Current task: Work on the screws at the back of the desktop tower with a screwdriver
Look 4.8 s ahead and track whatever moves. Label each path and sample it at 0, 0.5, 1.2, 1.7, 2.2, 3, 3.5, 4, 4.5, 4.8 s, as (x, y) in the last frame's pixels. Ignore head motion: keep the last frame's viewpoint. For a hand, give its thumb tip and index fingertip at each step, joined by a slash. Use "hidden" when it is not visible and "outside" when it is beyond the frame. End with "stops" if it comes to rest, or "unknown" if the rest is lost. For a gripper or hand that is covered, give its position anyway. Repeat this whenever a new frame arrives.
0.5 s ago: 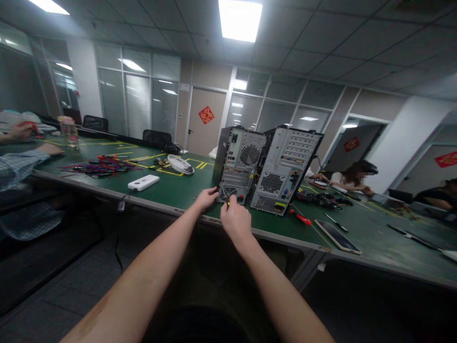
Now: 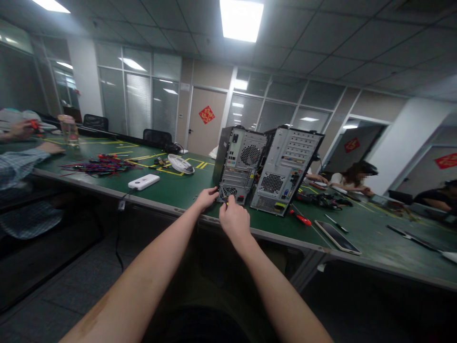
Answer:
yellow and black screwdriver: (226, 203) (224, 200) (229, 200) (243, 202) (252, 182) (247, 174) (240, 174) (239, 180) (235, 235) (241, 237)
right hand: (225, 205)/(228, 203) (224, 203)/(226, 200) (227, 199)/(227, 200) (237, 204)/(239, 203) (245, 184)/(245, 189) (246, 181)/(246, 179) (239, 181)/(242, 179) (238, 185)/(242, 184) (230, 238)/(233, 243) (239, 246)/(239, 245)

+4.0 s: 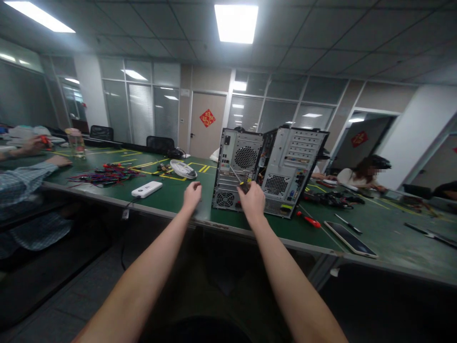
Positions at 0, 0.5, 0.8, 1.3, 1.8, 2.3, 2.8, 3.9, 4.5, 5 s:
yellow and black screwdriver: (241, 184) (240, 241) (247, 243) (252, 239) (251, 242) (252, 241) (253, 239) (254, 237) (254, 229) (252, 225)
right hand: (240, 188)/(245, 187) (235, 245)/(238, 249) (245, 253)/(244, 251) (252, 250)/(250, 243) (250, 252)/(250, 244) (251, 251)/(249, 242) (252, 250)/(250, 241) (254, 248)/(251, 239) (253, 238)/(249, 228) (250, 230)/(248, 222)

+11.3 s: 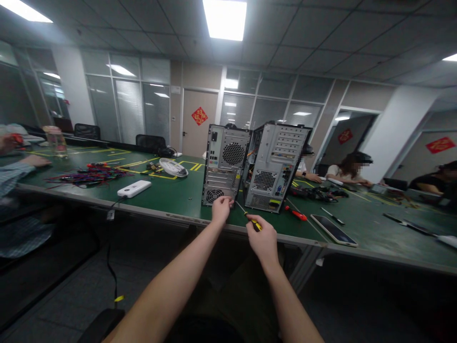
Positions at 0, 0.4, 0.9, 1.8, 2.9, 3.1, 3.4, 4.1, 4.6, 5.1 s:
yellow and black screwdriver: (249, 217) (246, 219) (246, 218) (249, 217) (248, 217) (249, 218) (250, 216) (242, 219) stops
right hand: (250, 222)/(245, 217) (246, 223)/(241, 218) (246, 222)/(241, 217) (249, 222)/(244, 217) (250, 223)/(244, 217) (250, 222)/(245, 216) (250, 220)/(246, 216) (239, 224)/(236, 214) stops

